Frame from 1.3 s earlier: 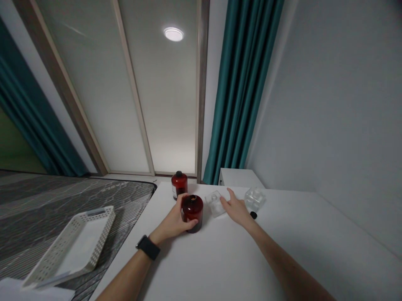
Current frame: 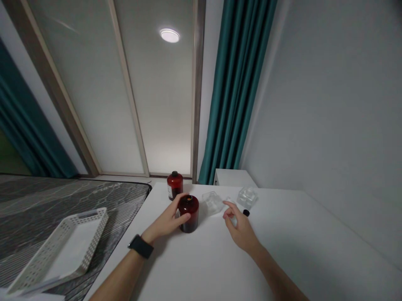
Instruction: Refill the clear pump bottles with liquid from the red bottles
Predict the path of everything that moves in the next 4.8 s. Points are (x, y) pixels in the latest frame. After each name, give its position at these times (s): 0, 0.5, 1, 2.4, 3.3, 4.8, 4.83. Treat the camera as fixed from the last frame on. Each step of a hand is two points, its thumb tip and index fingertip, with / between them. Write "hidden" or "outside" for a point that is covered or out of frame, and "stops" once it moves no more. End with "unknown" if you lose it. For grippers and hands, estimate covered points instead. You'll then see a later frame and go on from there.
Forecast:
red bottle with white label: (188, 213) (195, 220) (200, 224) (200, 224) (199, 224) (203, 227) (202, 227)
small black bottle cap: (246, 212) (246, 212) hidden (249, 218) (225, 212) (206, 207) (205, 207)
left hand: (190, 214)/(189, 195) (197, 222)/(195, 203) (202, 226)/(199, 206) (202, 226)/(199, 206) (202, 228)/(200, 206) (207, 231)/(202, 210) (207, 232)/(202, 211)
right hand: (228, 215)/(224, 203) (245, 207)/(240, 200) (235, 213)/(232, 212) (248, 221)/(241, 212) (226, 210)/(220, 209) (207, 207)/(208, 205) (207, 208)/(208, 206)

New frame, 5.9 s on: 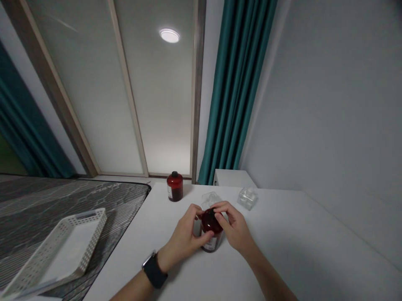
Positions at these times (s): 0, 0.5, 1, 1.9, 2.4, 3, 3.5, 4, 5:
left hand: (209, 231)/(206, 219) (209, 231)/(206, 219) (210, 231)/(206, 219) (210, 231)/(207, 219) (210, 231)/(207, 219) (210, 231)/(207, 218) (210, 231)/(207, 218) (209, 228)/(207, 218) (210, 221)/(208, 217)
right hand: (217, 212)/(214, 214) (218, 213)/(215, 216) (218, 216)/(216, 216) (219, 220)/(218, 215) (222, 215)/(219, 211) (220, 214)/(217, 207) (219, 214)/(217, 204) (219, 218)/(215, 207) (214, 230)/(209, 214)

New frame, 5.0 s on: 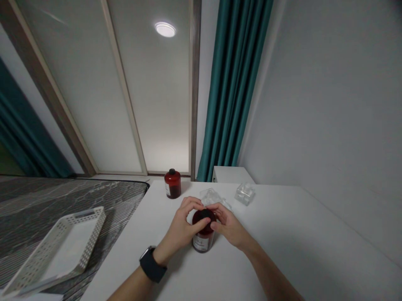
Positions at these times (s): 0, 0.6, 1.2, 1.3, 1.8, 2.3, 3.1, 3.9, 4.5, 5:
red bottle with white label: (203, 232) (203, 231) (202, 230) (204, 230) (206, 230) (207, 231) (204, 229) (184, 210) (187, 208) (179, 203)
small black bottle cap: (206, 214) (204, 212) (204, 215) (205, 214) (208, 214) (209, 214) (205, 214) (184, 196) (187, 194) (178, 188)
clear square bottle: (210, 197) (210, 197) (210, 197) (210, 197) (210, 197) (210, 197) (210, 197) (210, 197) (210, 197) (208, 206)
left hand: (207, 217)/(205, 213) (209, 217)/(206, 212) (201, 230)/(201, 210) (202, 231)/(202, 211) (205, 231)/(205, 215) (206, 231)/(205, 215) (205, 233)/(206, 211) (185, 209)/(184, 194) (187, 206)/(186, 191) (180, 199)/(175, 185)
right hand: (210, 225)/(206, 210) (210, 224)/(209, 211) (212, 215)/(209, 207) (212, 214)/(208, 206) (208, 216)/(203, 213) (208, 216)/(204, 213) (214, 213)/(211, 214) (204, 226)/(196, 217) (213, 215)/(206, 204) (215, 213)/(208, 202)

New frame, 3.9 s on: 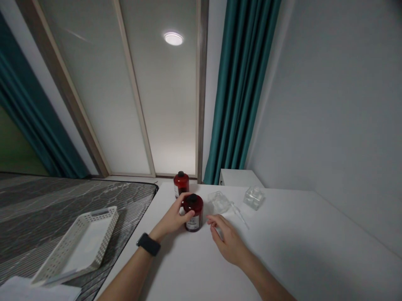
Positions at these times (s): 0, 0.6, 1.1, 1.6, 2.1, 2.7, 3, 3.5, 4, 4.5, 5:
red bottle with white label: (193, 212) (196, 210) (188, 205) stops
small black bottle cap: (193, 198) (196, 196) (187, 190) stops
clear square bottle: (219, 203) (219, 203) (218, 209) (217, 223) (221, 223) (223, 223) (224, 223) (224, 225) (225, 226) (222, 228) (222, 228)
clear pump head with tube: (236, 209) (236, 209) (236, 209) (236, 209) (236, 209) (236, 208) (238, 205) (245, 202) (239, 200) (224, 210) (224, 214)
left hand: (195, 210)/(194, 196) (196, 208)/(195, 193) (190, 201)/(184, 187) (188, 207)/(188, 196) (215, 227)/(213, 206) (218, 230)/(214, 211) (218, 230)/(213, 210) (218, 232)/(216, 213) (218, 234)/(216, 214) stops
right hand: (213, 228)/(205, 219) (223, 218)/(215, 207) (224, 215)/(217, 205) (230, 217)/(220, 222) (241, 205)/(234, 204) (235, 211)/(235, 207) (235, 207)/(234, 203) (243, 198)/(237, 197) (235, 203)/(236, 200) (223, 218)/(219, 203) (221, 222)/(218, 214)

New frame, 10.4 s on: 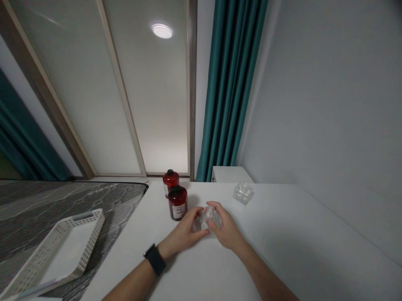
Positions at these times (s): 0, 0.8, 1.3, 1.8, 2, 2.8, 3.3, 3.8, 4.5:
red bottle with white label: (178, 203) (178, 203) (178, 203) (177, 203) (178, 204) (154, 205) stops
red bottle with white label: (171, 182) (171, 182) (171, 182) (171, 182) (171, 182) (171, 182) (171, 182) (168, 186) (183, 191)
small black bottle cap: (177, 188) (177, 188) (177, 188) (176, 189) (177, 189) (151, 190) stops
clear square bottle: (207, 222) (208, 224) (208, 223) (208, 222) (207, 223) (197, 228) stops
clear pump head with tube: (209, 211) (210, 212) (211, 211) (210, 210) (209, 211) (200, 216) stops
left hand: (207, 231)/(206, 211) (206, 233)/(206, 210) (205, 231)/(206, 207) (178, 200)/(173, 188) (183, 199)/(175, 187) (159, 200)/(152, 189) (155, 199)/(148, 189) stops
right hand: (207, 221)/(206, 204) (211, 219)/(208, 198) (208, 219)/(210, 196) (206, 218)/(209, 199) (205, 219)/(208, 199) (194, 227)/(202, 200) (203, 202)/(202, 197) (170, 180)/(173, 171) (183, 185)/(183, 179)

